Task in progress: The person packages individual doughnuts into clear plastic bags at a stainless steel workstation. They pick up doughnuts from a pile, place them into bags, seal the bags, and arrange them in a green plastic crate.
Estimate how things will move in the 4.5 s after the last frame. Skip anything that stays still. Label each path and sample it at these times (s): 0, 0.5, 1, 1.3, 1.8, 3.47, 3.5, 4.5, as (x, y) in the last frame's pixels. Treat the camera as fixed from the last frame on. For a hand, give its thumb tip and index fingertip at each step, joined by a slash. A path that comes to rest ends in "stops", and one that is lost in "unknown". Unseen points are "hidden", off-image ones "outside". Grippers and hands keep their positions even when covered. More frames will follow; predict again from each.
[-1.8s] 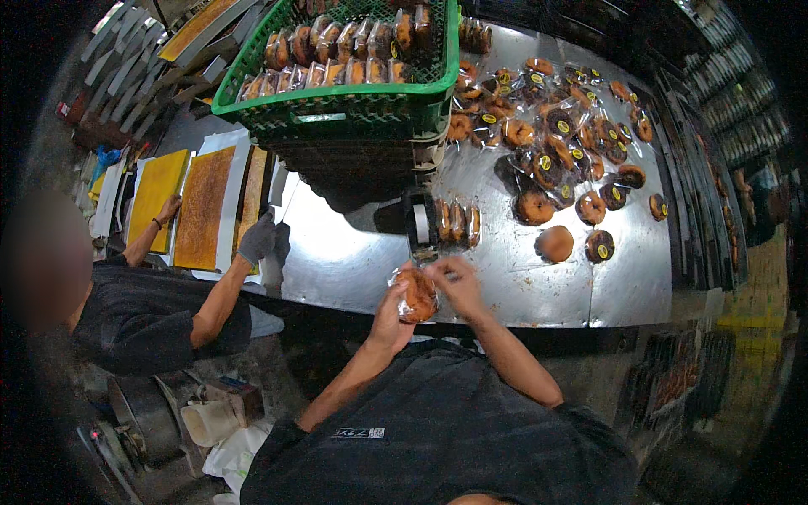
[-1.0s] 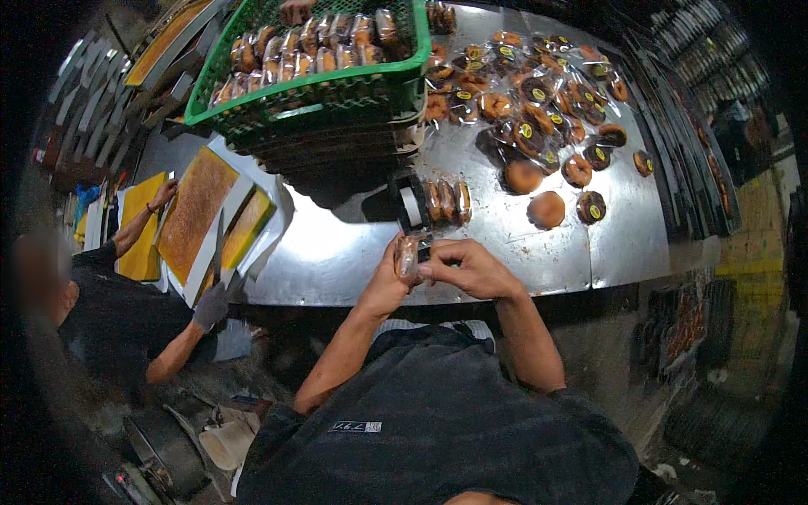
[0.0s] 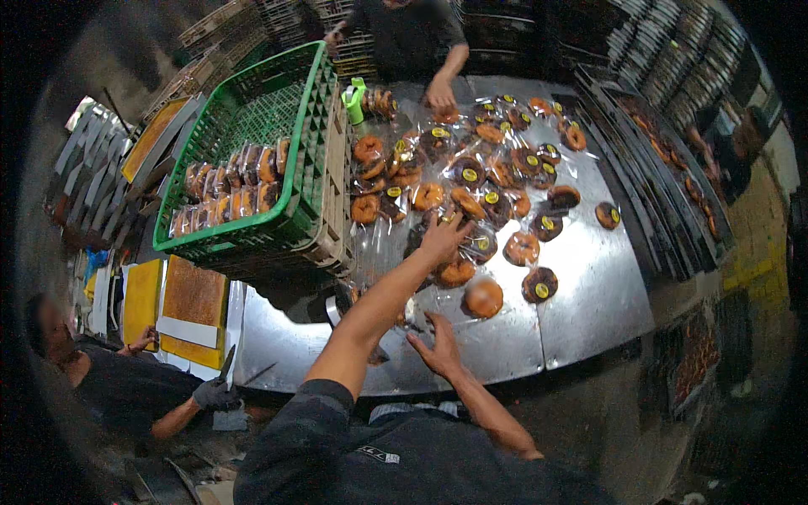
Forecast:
bagged chocolate-topped doughnut: (447, 230) (457, 246) (381, 301) (368, 354) (359, 341) (331, 368) (326, 368) (422, 306)
left hand: (460, 247)/(472, 222) (447, 245)/(447, 231) (402, 320)/(392, 279) (378, 342)/(385, 323) (349, 315)/(358, 300) (327, 355)/(338, 349) (325, 355)/(337, 350) (423, 294)/(416, 275)
right hand: (411, 336)/(427, 313) (458, 246)/(490, 241) (399, 298)/(411, 281) (396, 333)/(403, 338) (379, 322)/(382, 304) (368, 353)/(375, 356) (375, 356)/(382, 360) (424, 310)/(440, 290)

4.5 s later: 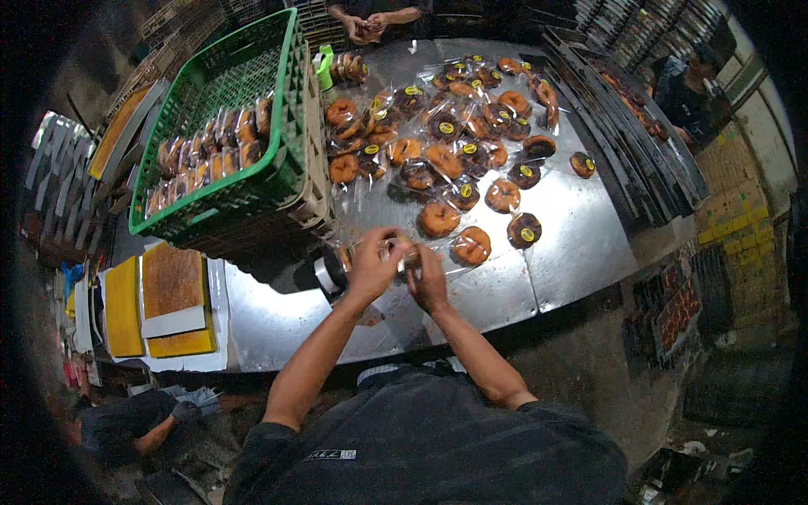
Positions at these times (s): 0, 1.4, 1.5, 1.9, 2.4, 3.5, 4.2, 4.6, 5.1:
bagged chocolate-topped doughnut: (471, 245) (343, 300) (347, 304) (358, 314) (377, 299) (344, 345) (317, 334) (355, 338) (415, 255)
left hand: (405, 248)/(395, 230) (355, 307)/(341, 288) (356, 311)/(344, 294) (317, 279)/(338, 276) (378, 287)/(370, 273) (326, 336)/(333, 318) (310, 329)/(315, 310) (349, 326)/(366, 318) (430, 240)/(423, 219)
right hand: (407, 266)/(421, 243) (346, 285)/(353, 257) (345, 288)/(356, 257) (371, 279)/(378, 267) (381, 268)/(374, 262) (342, 337)/(352, 320) (361, 323)/(375, 325) (359, 336)/(375, 310) (410, 275)/(423, 244)

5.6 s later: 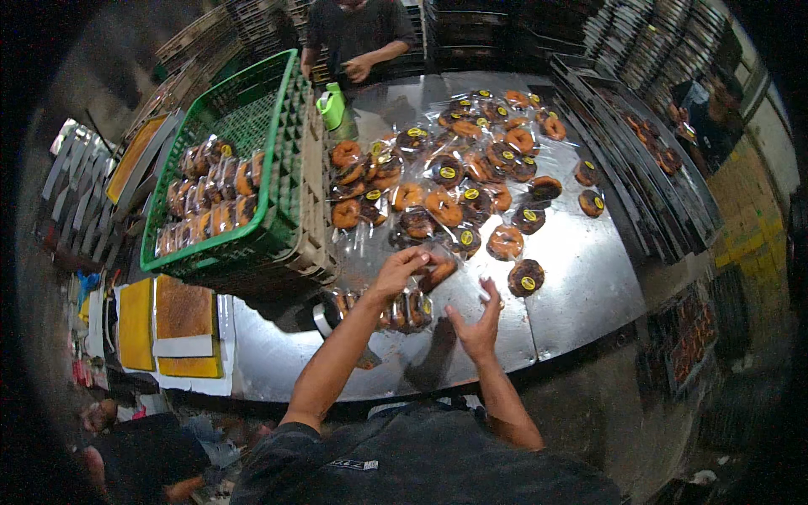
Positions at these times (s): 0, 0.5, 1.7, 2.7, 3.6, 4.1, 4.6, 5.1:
bagged chocolate-topped doughnut: (436, 268) (360, 347) (354, 359) (348, 372) (312, 363) (384, 350) (439, 314) (436, 311)
bagged chocolate-topped doughnut: (415, 223) (415, 223) (415, 223) (415, 223) (415, 223) (415, 223) (425, 221) (406, 296)
left hand: (427, 257)/(435, 260) (354, 334)/(357, 315) (348, 334)/(353, 338) (334, 368)/(341, 353) (324, 374)/(323, 343) (356, 333)/(377, 331) (438, 217)/(449, 197) (389, 284)/(403, 275)
right hand: (452, 306)/(487, 282) (376, 317)/(378, 317) (362, 337)/(363, 325) (341, 375)/(353, 357) (310, 386)/(328, 393) (383, 357)/(391, 333) (432, 320)/(446, 304) (459, 287)/(444, 279)

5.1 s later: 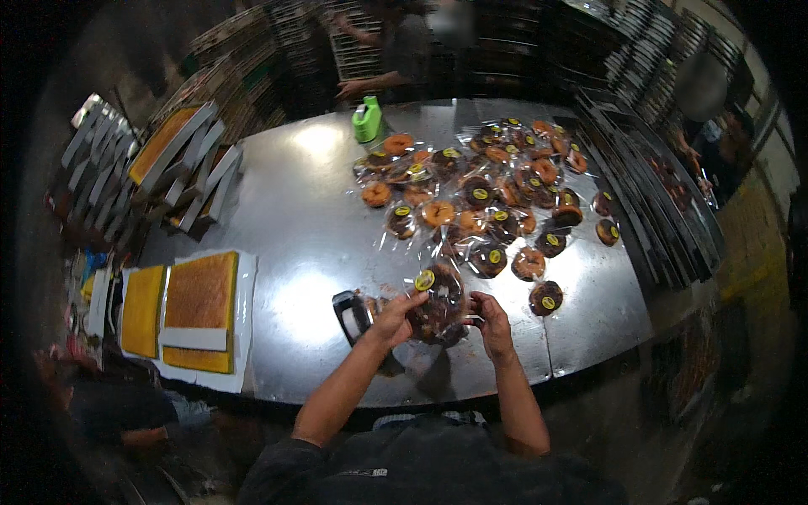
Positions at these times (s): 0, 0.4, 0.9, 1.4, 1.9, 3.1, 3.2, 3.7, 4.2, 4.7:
bagged chocolate-topped doughnut: (437, 307) (403, 345) (390, 379) (400, 374) (412, 384) (379, 375) (376, 381) (359, 380) (357, 387) (341, 369)
left hand: (424, 294)/(436, 287) (394, 374)/(404, 355) (386, 392)/(401, 369) (398, 387)/(401, 364) (407, 361)/(420, 357) (381, 364)/(381, 360) (370, 362)/(374, 357) (352, 362)/(347, 358) (338, 377)/(353, 371) (329, 365)/(340, 355)
right hand: (489, 301)/(473, 294) (434, 335)/(430, 343) (400, 353)/(407, 351) (408, 351)/(411, 336) (419, 346)/(422, 345) (392, 345)/(393, 343) (378, 357)/(381, 351) (360, 374)/(360, 366) (375, 343)/(383, 348) (393, 370)/(406, 372)

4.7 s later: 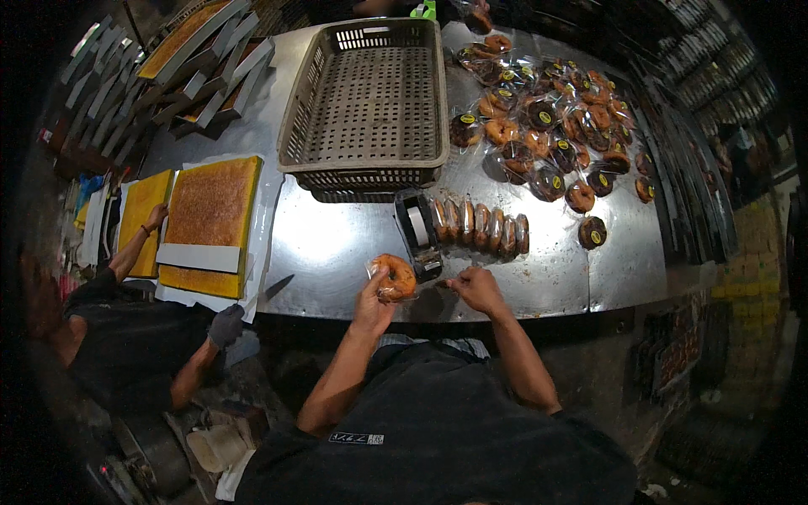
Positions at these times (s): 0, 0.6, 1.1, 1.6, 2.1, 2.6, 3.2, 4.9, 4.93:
bagged chocolate-topped doughnut: (481, 226) (481, 226) (474, 225) (426, 158) (298, 146) (292, 155) stops
bagged chocolate-topped doughnut: (496, 230) (496, 230) (489, 228) (447, 157) (309, 144) (303, 155) stops
bagged chocolate-topped doughnut: (509, 234) (509, 234) (503, 233) (466, 161) (320, 144) (314, 155) stops
bagged chocolate-topped doughnut: (521, 234) (521, 234) (515, 234) (484, 163) (332, 143) (325, 154) stops
bagged chocolate-topped doughnut: (393, 278) (470, 295) (523, 235) (499, 166) (343, 142) (341, 152) stops
bagged chocolate-topped doughnut: (592, 231) (592, 231) (592, 231) (592, 231) (592, 231) (592, 231) (588, 232) (430, 294) (428, 292)
left hand: (385, 271)/(394, 260) (456, 261)/(474, 269) (499, 233)/(470, 209) (459, 161)/(418, 139) (313, 139)/(295, 132) (362, 224)/(358, 218) (577, 251)/(573, 222) (430, 276)/(430, 276) (429, 275)/(430, 276)
right hand: (446, 282)/(457, 285) (477, 308)/(485, 266) (497, 249)/(534, 214) (460, 189)/(504, 143) (326, 143)/(351, 125) (507, 220)/(507, 221) (579, 228)/(605, 220) (442, 271)/(446, 260) (440, 275)/(443, 265)

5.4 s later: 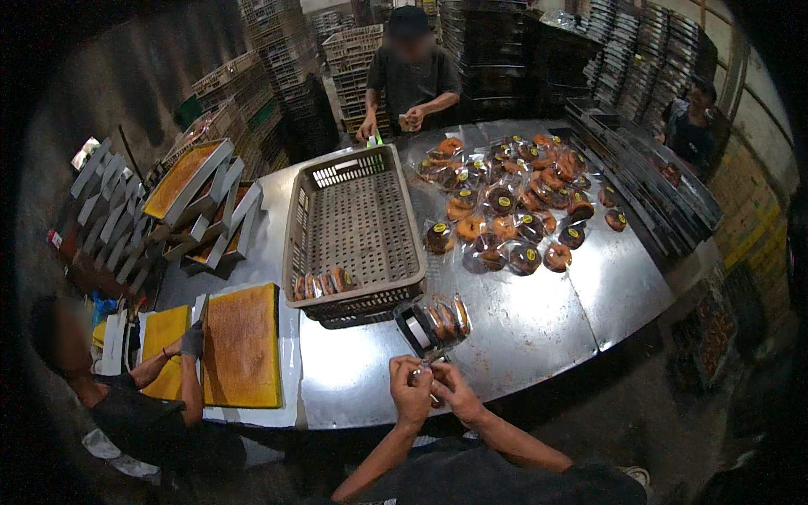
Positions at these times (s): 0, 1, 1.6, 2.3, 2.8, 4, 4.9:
bagged chocolate-topped doughnut: (428, 381) (430, 387) (439, 370) (476, 320) hidden (469, 310) (469, 310)
bagged chocolate-topped doughnut: (486, 254) (486, 254) (486, 254) (480, 250) (484, 312) (453, 369) (435, 397)
left hand: (426, 368)/(421, 366) (414, 377)/(427, 372) (442, 370)/(445, 353) (496, 266)/(498, 243) (480, 309)/(468, 297) (457, 356)/(455, 356) (424, 389)/(432, 377)
right hand: (433, 381)/(432, 376) (444, 371)/(451, 374) (440, 369)/(458, 360) (472, 344)/(485, 313) (486, 316)/(482, 305) (463, 341)/(465, 329) (435, 368)/(441, 364)

